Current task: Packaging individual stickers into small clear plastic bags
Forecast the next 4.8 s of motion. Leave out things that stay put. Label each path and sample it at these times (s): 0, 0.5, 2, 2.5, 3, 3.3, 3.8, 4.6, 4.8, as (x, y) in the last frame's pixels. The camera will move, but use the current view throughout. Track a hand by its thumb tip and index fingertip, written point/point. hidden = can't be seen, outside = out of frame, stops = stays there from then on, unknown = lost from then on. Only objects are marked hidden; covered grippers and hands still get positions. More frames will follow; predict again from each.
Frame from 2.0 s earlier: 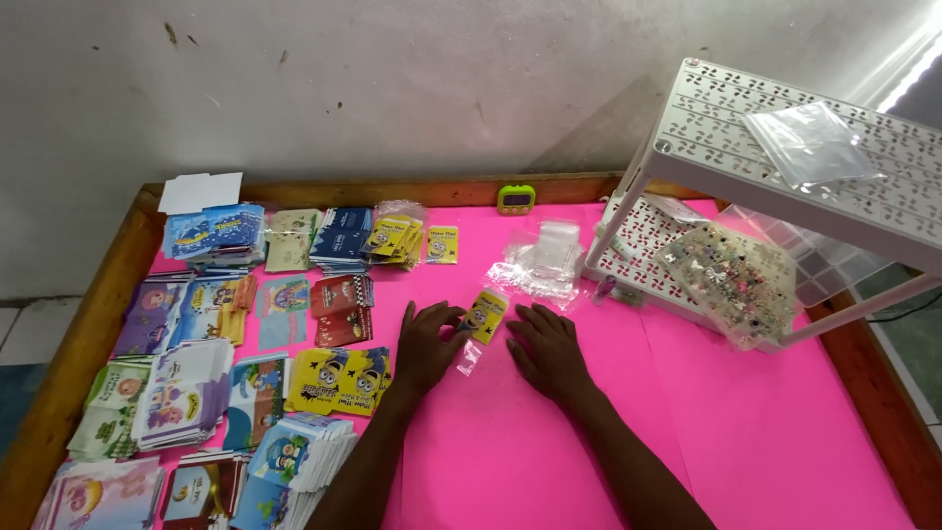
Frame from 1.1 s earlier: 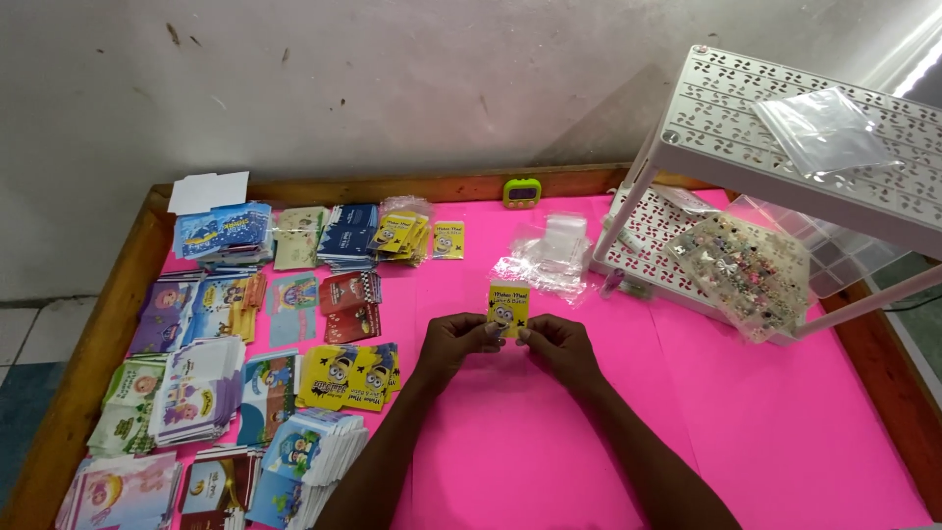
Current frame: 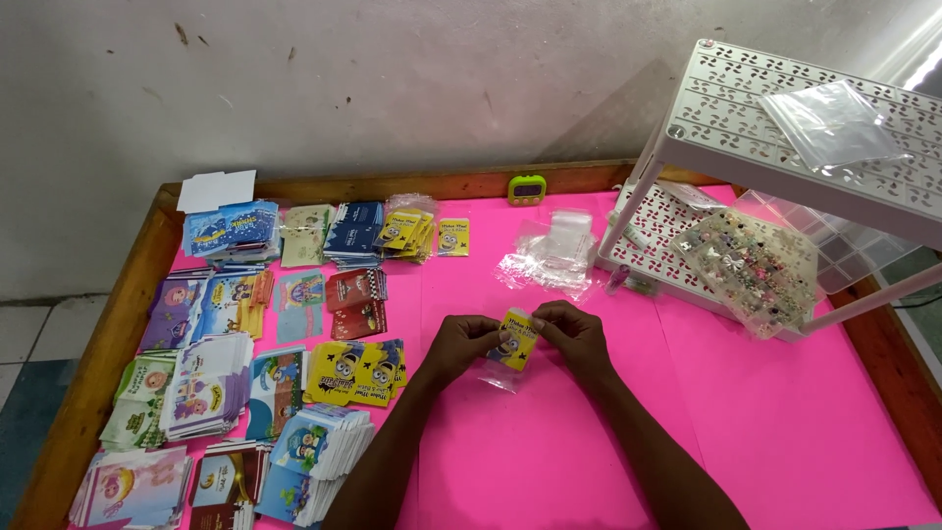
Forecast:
yellow cartoon packet in clear sleeve: (514, 340) (504, 357) (515, 320) (525, 311) (463, 232) stops
left hand: (505, 339)/(505, 331) (505, 334)/(506, 328) (498, 320)/(500, 315) (503, 333)/(502, 323) (457, 246)/(459, 240) (457, 250)/(455, 244) (478, 260)/(472, 251) (497, 326)/(498, 320) (497, 351)/(496, 343)
right hand: (534, 325)/(533, 320) (522, 344)/(522, 330) (528, 329)/(533, 333) (532, 327)/(537, 332) (529, 320)/(542, 288) (529, 321)/(540, 295) (530, 320)/(534, 303) (532, 321)/(531, 310) (531, 324)/(530, 315)

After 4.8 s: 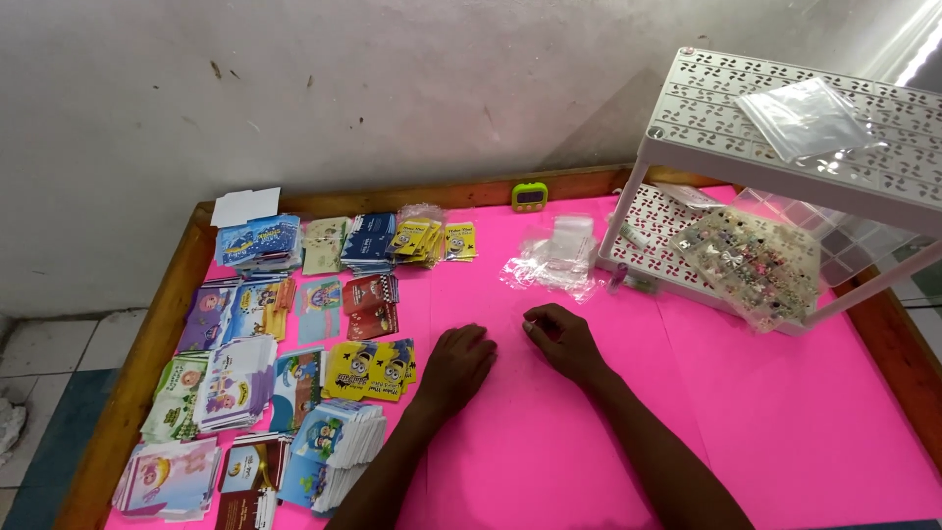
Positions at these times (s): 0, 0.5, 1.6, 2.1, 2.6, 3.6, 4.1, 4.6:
yellow cartoon card with white back: (389, 371) (389, 371) (471, 336) (496, 326) (499, 328) (509, 332) stops
purple and white glue stick: (617, 278) (617, 278) (617, 278) (617, 278) (617, 278) (551, 310) (545, 314) (539, 315)
left hand: (493, 354)/(493, 347) (394, 384)/(368, 391) (414, 345)/(408, 333) (468, 329)/(466, 319) (496, 345)/(492, 331) (504, 365)/(500, 335) stops
right hand: (526, 328)/(525, 320) (527, 335)/(527, 323) (524, 333)/(526, 318) (525, 334)/(529, 321) (529, 331)/(534, 317) (529, 319)/(541, 304) (527, 332)/(535, 322) (527, 333)/(535, 319)

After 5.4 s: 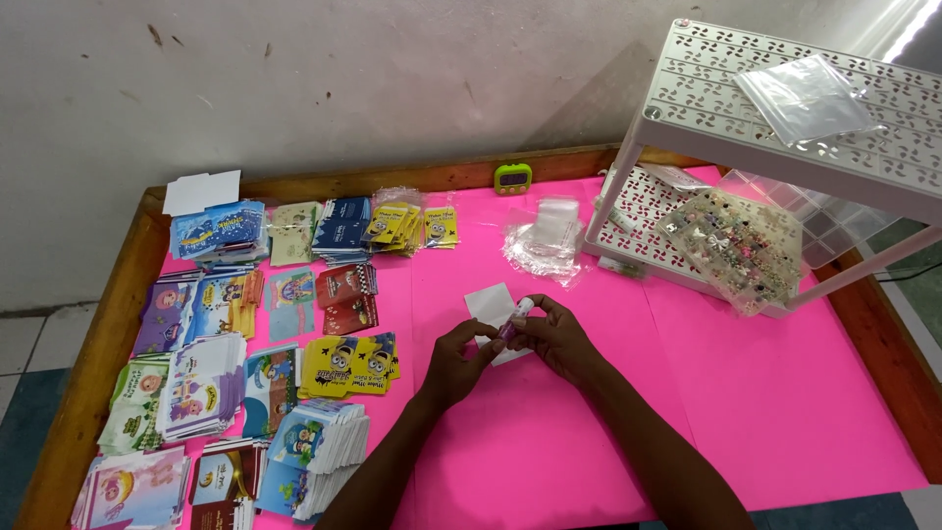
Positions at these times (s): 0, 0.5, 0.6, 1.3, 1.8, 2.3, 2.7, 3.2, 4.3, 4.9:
purple and white glue stick: (515, 318) (514, 320) (514, 319) (526, 303) (517, 315) (524, 304) (518, 316) (502, 335) (522, 306) (511, 326)
left hand: (501, 343)/(499, 338) (497, 344)/(496, 339) (498, 344)/(498, 341) (495, 347)/(497, 338) (494, 347)/(497, 336) (488, 343)/(494, 332) (483, 338)/(488, 323) stops
right hand: (518, 320)/(519, 304) (516, 324)/(518, 306) (516, 324)/(520, 303) (521, 314)/(522, 294) (518, 330)/(516, 310) (521, 315)/(518, 295) (516, 334)/(518, 312) (505, 351)/(505, 332) (512, 320)/(516, 299) (509, 342)/(510, 322)

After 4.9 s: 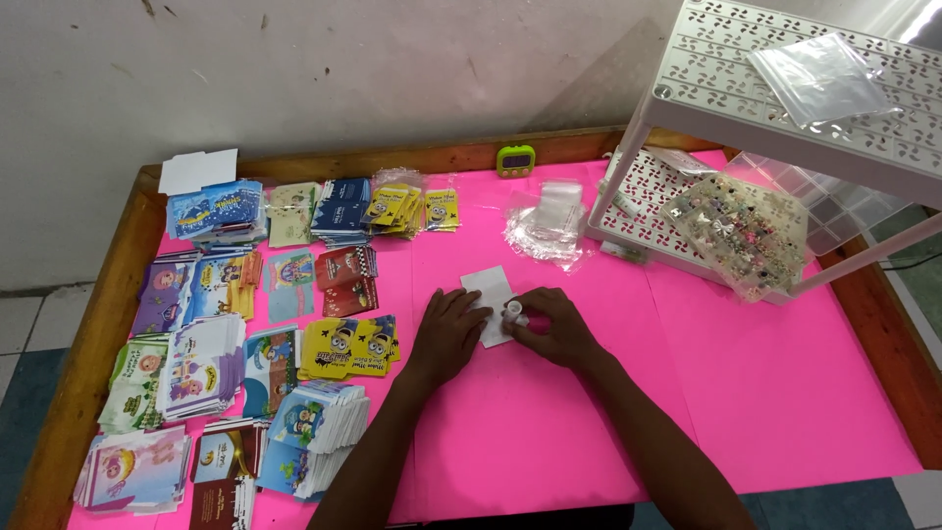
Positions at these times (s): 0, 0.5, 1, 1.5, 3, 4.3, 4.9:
purple and white glue stick: (512, 312) (526, 305) (598, 246) (608, 251) stops
right hand: (509, 328)/(511, 309) (522, 321)/(526, 298) (590, 261)/(607, 260) (598, 257)/(612, 252) (529, 313)/(509, 302) (518, 316)/(509, 300) (519, 319)/(511, 305)

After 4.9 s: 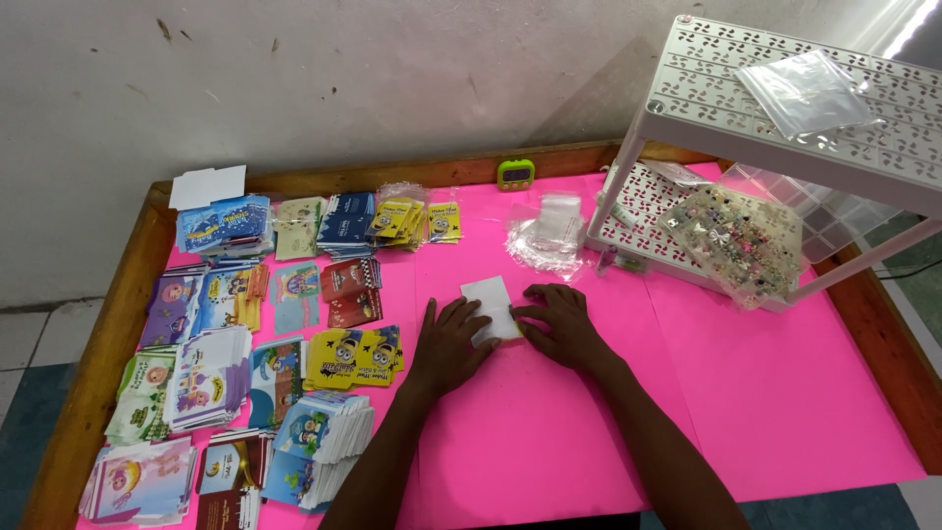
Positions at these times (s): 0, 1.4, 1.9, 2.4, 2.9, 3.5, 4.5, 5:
yellow cartoon card with white back: (492, 312) (491, 312) (493, 322) (496, 323) (495, 327) (495, 325) (495, 312) (538, 279)
left hand: (496, 339)/(490, 320) (471, 314)/(468, 291) (486, 324)/(479, 284) (493, 340)/(487, 327) (480, 340)/(486, 331) (490, 338)/(488, 325) (493, 321)/(490, 316) (487, 290)/(484, 284)
right hand: (521, 327)/(513, 313) (509, 333)/(512, 312) (507, 332)/(512, 311) (519, 328)/(515, 315) (510, 332)/(513, 309) (511, 331)/(511, 298) (510, 337)/(507, 322) (556, 279)/(571, 275)

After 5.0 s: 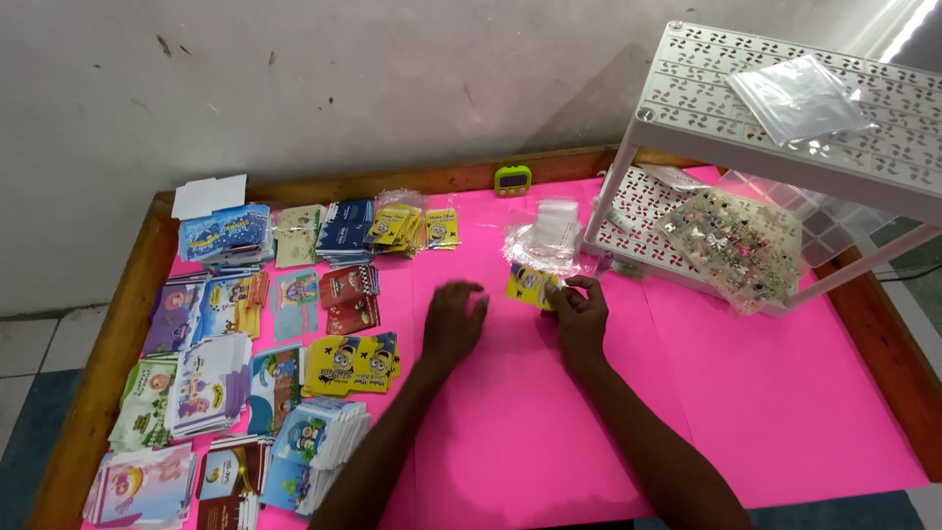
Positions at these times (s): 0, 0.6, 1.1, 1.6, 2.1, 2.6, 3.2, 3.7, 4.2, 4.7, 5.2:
yellow cartoon card with white back: (531, 287) (542, 278) (527, 287) (522, 295) (506, 327) (507, 320) (507, 319) (507, 314) (515, 314) (506, 321) (510, 338)
small clear plastic bag: hidden hidden (476, 298) (475, 300) (491, 321) (496, 317) (487, 309) (483, 292) (502, 314) (477, 297) (503, 330)
left hand: (482, 297)/(479, 291) (479, 243)/(483, 243) (451, 297)/(455, 289) (459, 309)/(469, 298) (480, 315)/(449, 288) (483, 314)/(455, 284) (480, 309)/(460, 290) (512, 329)/(504, 302) (511, 336)/(510, 325) (470, 307)/(470, 302) (495, 322)/(487, 294)
right hand: (549, 286)/(565, 283) (558, 281)/(565, 282) (543, 298)/(541, 291) (539, 301)/(532, 290) (515, 317)/(511, 319) (515, 314)/(513, 317) (519, 312)/(514, 318) (519, 311)/(518, 318) (531, 305)/(518, 320) (521, 311)/(514, 317) (516, 320)/(514, 332)

